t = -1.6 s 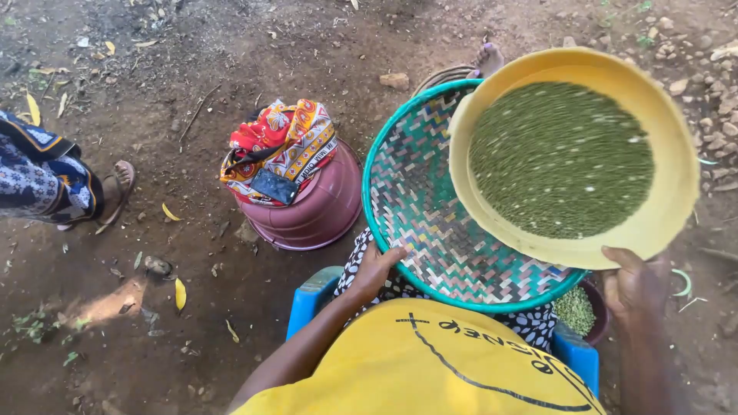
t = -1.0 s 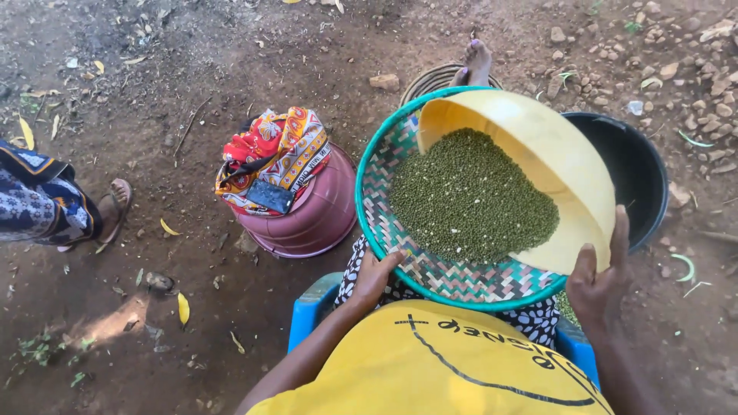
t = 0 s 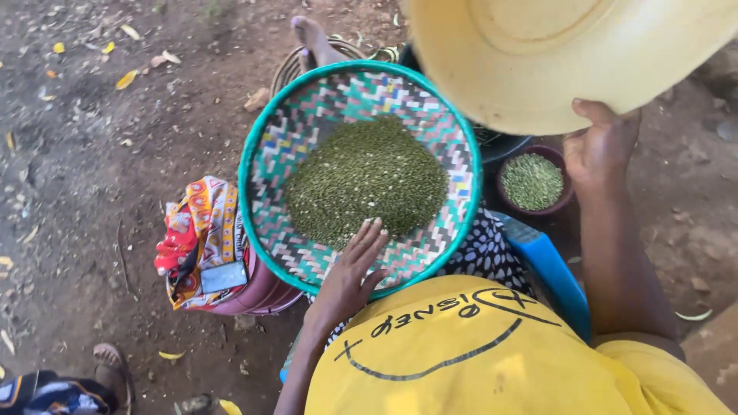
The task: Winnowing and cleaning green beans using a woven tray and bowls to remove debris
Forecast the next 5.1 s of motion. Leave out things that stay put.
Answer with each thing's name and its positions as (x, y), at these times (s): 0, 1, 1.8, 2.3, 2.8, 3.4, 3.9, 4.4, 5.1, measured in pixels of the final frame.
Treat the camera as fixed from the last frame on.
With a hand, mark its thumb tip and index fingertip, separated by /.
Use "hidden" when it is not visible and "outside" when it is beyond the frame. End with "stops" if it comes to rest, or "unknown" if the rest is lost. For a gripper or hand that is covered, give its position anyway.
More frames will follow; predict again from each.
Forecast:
yellow plastic bowl: (553, 46) (519, 112) (478, 98) (473, 106) (465, 118) stops
pile of green mung beans: (366, 182) (372, 176) (362, 179) (354, 192) (347, 199) stops
left hand: (387, 270)/(388, 232) (405, 187)/(402, 166) (371, 264)/(384, 241) (299, 254)/(246, 241) (279, 264)/(246, 251) stops
right hand: (573, 104)/(607, 62) (526, 153)/(544, 146) (497, 140)/(498, 127) (423, 178)/(424, 123) (315, 212)/(300, 182) (376, 293)/(362, 274) (331, 215)/(325, 190) (365, 295)/(345, 267) (362, 276)/(359, 236)

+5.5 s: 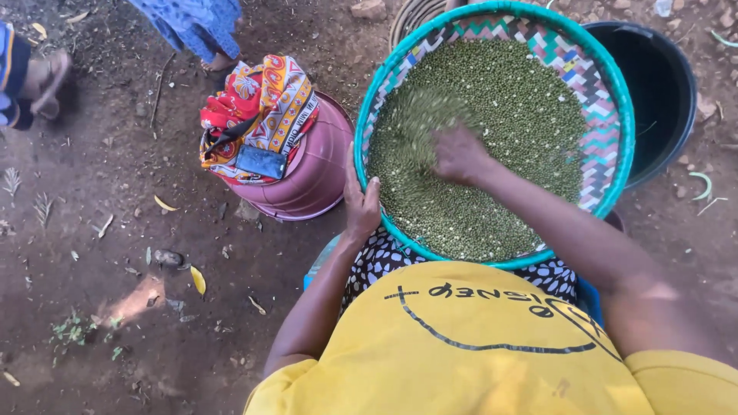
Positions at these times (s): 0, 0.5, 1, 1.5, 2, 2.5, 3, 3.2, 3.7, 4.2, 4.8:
pile of green mung beans: (475, 148) (473, 145) (473, 147) (476, 147) (469, 148) (471, 151) (476, 151) (481, 153) (480, 148) (483, 151) (479, 164)
left hand: (373, 178)/(349, 145) (375, 176)/(349, 142) (372, 179)/(350, 144) (372, 170)/(356, 143) (379, 186)/(352, 155) (373, 175)/(346, 148) (380, 178)/(346, 136) (419, 196)/(392, 143) (460, 254)/(452, 184) (443, 153)/(444, 142) (459, 178)/(453, 169)
right hand: (419, 170)/(445, 154) (470, 226)/(456, 202) (430, 119)/(423, 77) (469, 254)/(459, 217) (448, 129)/(457, 114) (427, 216)/(443, 210) (481, 144)/(474, 109) (494, 236)/(481, 199) (498, 249)/(496, 182) (461, 246)/(441, 222) (446, 136)/(432, 117)

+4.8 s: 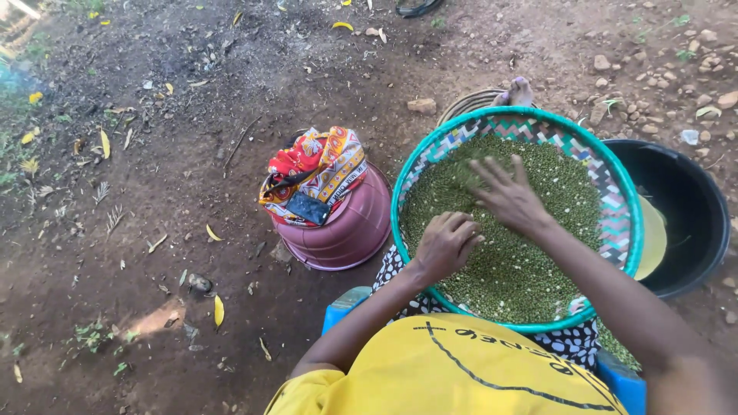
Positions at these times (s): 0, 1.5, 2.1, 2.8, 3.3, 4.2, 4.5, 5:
pile of green mung beans: (502, 228) (498, 227) (505, 219) (504, 216) (507, 213) (503, 217) (505, 220) (498, 220)
left hand: (483, 238)/(478, 230) (452, 231)/(456, 197) (441, 235)/(472, 208) (456, 212)/(462, 189) (454, 216)/(460, 195) (459, 260)/(476, 238) (480, 295)/(492, 248) (456, 281)/(476, 225)
right hand: (476, 204)/(465, 186) (473, 214)/(479, 210) (463, 303)/(462, 261) (511, 234)/(510, 201) (438, 263)/(447, 248) (478, 293)/(467, 259) (518, 193)/(522, 156) (484, 299)/(474, 257)

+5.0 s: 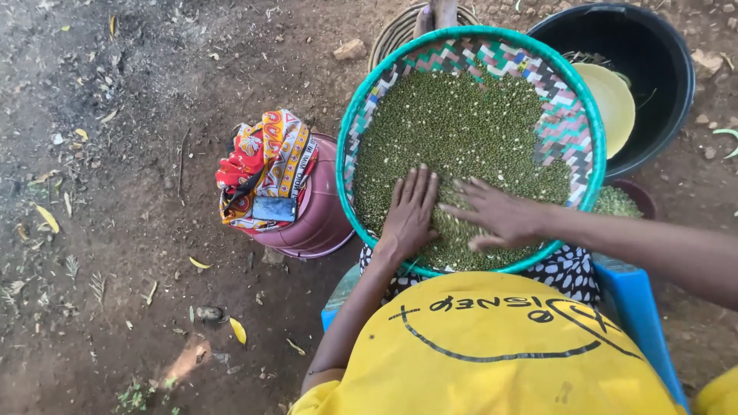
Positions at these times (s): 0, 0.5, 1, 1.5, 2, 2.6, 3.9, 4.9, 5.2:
woven tray with teal rim: (470, 152) (470, 152) (470, 152) (470, 152) (470, 152) (470, 152) (470, 152) (466, 146) (472, 112)
pile of green mung beans: (455, 165) (453, 165) (453, 166) (455, 165) (455, 164) (452, 157) (458, 156) (457, 161) (466, 126)
left hand: (436, 239)/(435, 177) (418, 194)/(420, 176) (405, 180)/(400, 166) (431, 184)/(431, 176) (441, 213)/(419, 164) (424, 192)/(416, 158) (430, 199)/(434, 181) (358, 172)/(354, 143) (327, 174)/(320, 145)
right hand: (465, 253)/(444, 212) (440, 193)/(437, 178) (507, 194)/(487, 166) (441, 266)/(418, 250) (455, 141)/(437, 119) (444, 245)/(416, 226) (456, 183)/(461, 174) (575, 126)/(576, 103) (613, 111)/(616, 83)

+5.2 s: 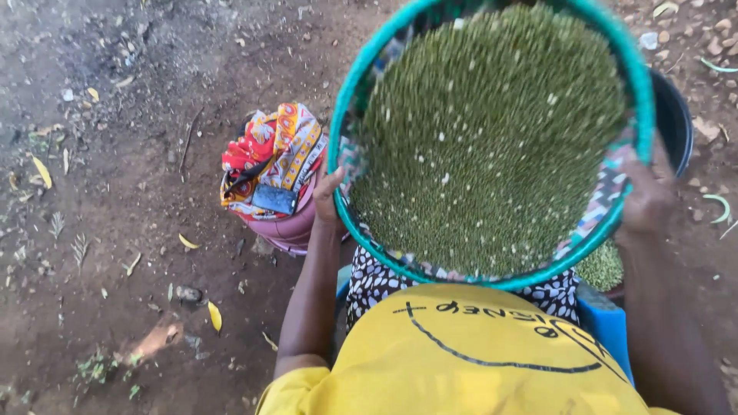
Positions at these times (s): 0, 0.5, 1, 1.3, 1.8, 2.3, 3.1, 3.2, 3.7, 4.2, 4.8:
woven tray with teal rim: (490, 133) (512, 119) (510, 126) (482, 165) (479, 148) (488, 140) (481, 158) (486, 148) (472, 156) stops
pile of green mung beans: (484, 144) (492, 136) (489, 137) (463, 188) (464, 151) (477, 123) (459, 175) (460, 163) (454, 179) (451, 169) (460, 163)
left hand: (343, 168)/(340, 140) (311, 149)/(332, 121) (325, 154)/(334, 134) (352, 149)/(368, 140) (347, 133)/(360, 130) (336, 128)/(343, 143) (356, 136)/(377, 131) (350, 141)/(359, 134) (353, 152)/(361, 147) (361, 160)/(352, 135) (368, 171)/(357, 133)
right hand: (623, 152)/(630, 127) (684, 122)/(696, 87) (677, 141)/(675, 144) (607, 149)/(611, 126) (601, 131)/(602, 109) (618, 121)/(614, 95) (599, 139)/(598, 120) (616, 140)/(620, 114) (584, 148)/(581, 128) (435, 265)/(406, 251) (459, 159)/(454, 125)

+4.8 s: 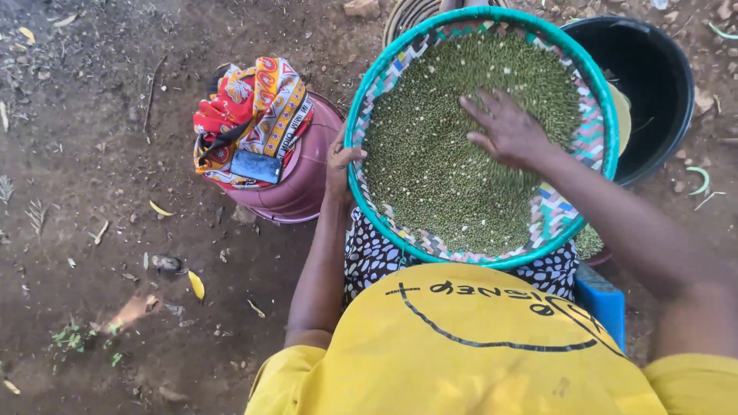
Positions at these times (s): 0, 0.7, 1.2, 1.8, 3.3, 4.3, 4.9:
right hand: (467, 139)/(463, 101) (424, 140)/(458, 124) (430, 174)/(449, 166) (443, 192)/(450, 195) (449, 160)/(439, 121) (445, 198)/(446, 189) (440, 195)/(429, 162)

